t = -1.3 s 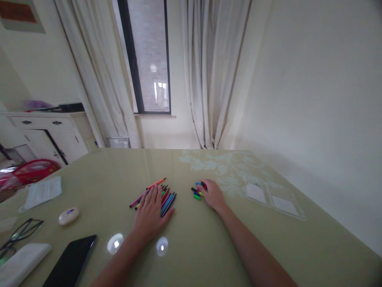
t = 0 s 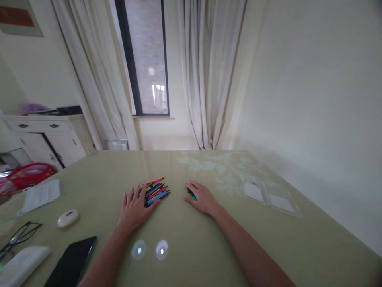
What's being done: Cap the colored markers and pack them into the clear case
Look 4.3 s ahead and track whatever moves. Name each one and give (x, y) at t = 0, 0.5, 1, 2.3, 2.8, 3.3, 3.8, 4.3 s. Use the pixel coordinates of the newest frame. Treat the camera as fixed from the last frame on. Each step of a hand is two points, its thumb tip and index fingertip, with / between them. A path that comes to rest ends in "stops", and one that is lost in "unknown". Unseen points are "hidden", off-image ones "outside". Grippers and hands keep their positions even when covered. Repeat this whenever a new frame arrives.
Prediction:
bunch of colored markers: (153, 194) (149, 195) (152, 195) (160, 191) (161, 194) (161, 193) (161, 189) (161, 189)
left hand: (157, 200)/(145, 185) (157, 199)/(145, 184) (157, 198)/(147, 184) (159, 190)/(156, 179) (160, 192)/(154, 179) (160, 193)/(155, 179) (167, 204)/(167, 187) (206, 196)/(207, 192)
right hand: (185, 198)/(185, 184) (183, 201)/(182, 193) (183, 201)/(182, 193) (182, 199)/(180, 194) (183, 193)/(185, 183) (185, 191)/(187, 181) (203, 189)/(203, 176) (215, 184)/(212, 179)

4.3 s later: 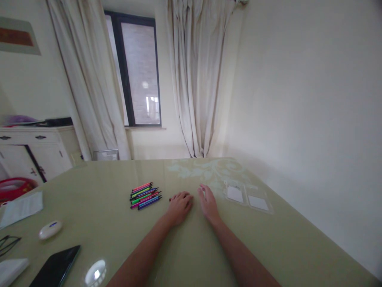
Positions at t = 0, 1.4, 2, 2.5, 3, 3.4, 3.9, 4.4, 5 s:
red marker: hidden hidden hidden hidden (155, 192) (165, 179) (170, 174) (171, 175) (174, 174)
red marker cap: hidden hidden (186, 190) (184, 191) (185, 188) (188, 178) (191, 173) stops
left hand: (192, 202)/(194, 199) (154, 194)/(153, 195) (154, 194)/(154, 197) unknown
right hand: (200, 190)/(199, 186) (188, 199)/(185, 200) (190, 189)/(187, 191) (185, 190)/(184, 192) (186, 188)/(184, 189) (190, 179)/(188, 178) (193, 174)/(192, 172) (193, 174)/(191, 171) (190, 177)/(190, 174)

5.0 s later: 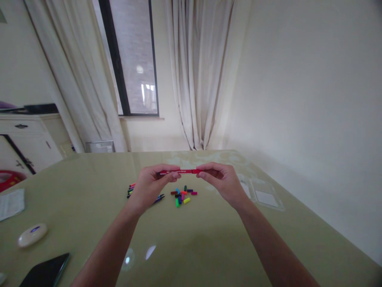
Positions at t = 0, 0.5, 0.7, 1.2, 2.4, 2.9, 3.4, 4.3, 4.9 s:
red marker: (180, 171) (184, 172) (189, 178) (185, 208) (182, 225) stops
red marker cap: (196, 171) (199, 172) (200, 172) (194, 198) (195, 217) stops
dark purple marker: hidden hidden hidden hidden (162, 191) (169, 186) (172, 173) (174, 174) (182, 174)
dark purple marker cap: (190, 190) (190, 190) (190, 190) (190, 190) (189, 193) (192, 193) (197, 172) stops
left hand: (180, 173)/(179, 169) (182, 172)/(181, 170) (185, 177)/(186, 178) (150, 200)/(152, 198) (160, 194)/(160, 195) (170, 188)/(172, 188) (169, 176)/(170, 171) (172, 177)/(173, 171) (177, 178)/(176, 173)
right hand: (198, 175)/(197, 169) (199, 175)/(197, 171) (200, 173)/(199, 170) (196, 200)/(195, 198) (189, 193)/(185, 191) (192, 193)/(189, 195) (196, 175)/(197, 171) (192, 179)/(193, 174) (195, 177)/(196, 172)

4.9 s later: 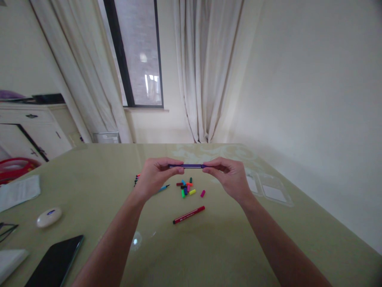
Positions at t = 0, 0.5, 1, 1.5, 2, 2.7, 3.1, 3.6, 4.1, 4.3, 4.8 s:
dark purple marker: (189, 166) (189, 166) (186, 190) (183, 185) (187, 176) (184, 198) (185, 211) stops
dark purple marker cap: (205, 166) (204, 167) (198, 186) (196, 182) (196, 186) (195, 191) (197, 205) hidden hidden hidden (204, 206)
dark blue marker: hidden hidden hidden hidden hidden (154, 178) (154, 178) (155, 178) (155, 178) (156, 179) (191, 162)
dark blue marker cap: hidden hidden hidden hidden hidden hidden hidden hidden (190, 191) (192, 191) (213, 157)
left hand: (184, 170)/(183, 164) (185, 169)/(183, 164) (163, 176)/(164, 179) (173, 182)/(173, 185) (190, 178)/(193, 184) (157, 172)/(158, 175) (149, 180)/(152, 180) (150, 183)/(152, 184) (148, 181)/(150, 181) (148, 182)/(149, 182) (183, 167)/(183, 167)
right hand: (203, 169)/(204, 165) (203, 170)/(204, 165) (194, 188)/(194, 189) (191, 186)/(192, 185) (192, 178)/(193, 177) (193, 194)/(192, 194) (196, 208)/(192, 206) (187, 198)/(184, 193) (190, 196)/(189, 195) (192, 193)/(189, 191) (213, 161)/(212, 156)

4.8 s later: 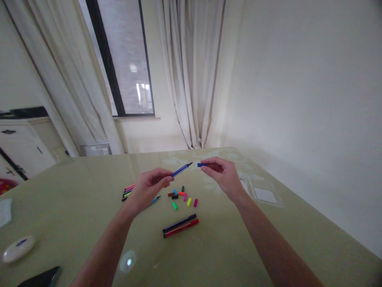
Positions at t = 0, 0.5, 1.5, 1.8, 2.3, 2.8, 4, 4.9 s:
dark blue marker: (178, 171) (181, 175) (183, 178) (179, 197) (175, 221) stops
dark blue marker cap: (201, 164) (200, 168) (198, 175) (192, 192) (188, 215) hidden (189, 217) (189, 217)
bright green marker: (138, 200) (138, 200) (138, 200) (138, 200) (138, 200) hidden (168, 172) (178, 172)
bright green marker cap: (175, 206) (175, 206) (175, 206) (175, 206) (175, 206) (174, 203) (198, 170) (197, 171)
left hand: (172, 177)/(173, 177) (176, 180)/(178, 178) (176, 181)/(178, 179) (157, 180)/(159, 181) (137, 198)/(140, 200) unknown
right hand: (201, 168)/(201, 163) (201, 173)/(199, 166) (196, 180)/(195, 175) (190, 197)/(190, 196) (189, 217)/(187, 216) (175, 213)/(174, 212) (196, 173)/(195, 168) (194, 175)/(193, 169)

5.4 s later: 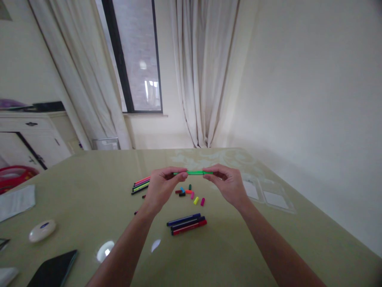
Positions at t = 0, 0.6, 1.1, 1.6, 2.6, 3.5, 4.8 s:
bright green marker: (193, 173) (181, 211) (183, 215) stops
bright green marker cap: (207, 173) (200, 198) (196, 212) stops
light blue marker: hidden (156, 202) (163, 179) (172, 169) (174, 167) (181, 169) (179, 213)
light blue marker cap: (183, 190) (183, 190) (182, 189) (183, 192) (197, 168) (196, 169) (191, 210)
left hand: (188, 174)/(186, 170) (153, 199)/(155, 198) (164, 184)/(162, 186) (170, 170)/(171, 168) (169, 171)/(169, 165) (176, 173)/(175, 167) (150, 208)/(150, 204)
right hand: (203, 175)/(202, 171) (193, 209)/(191, 208) (182, 188)/(184, 191) (186, 192)/(186, 194) (198, 173)/(202, 172) (198, 170)/(196, 168) (188, 209)/(190, 208)

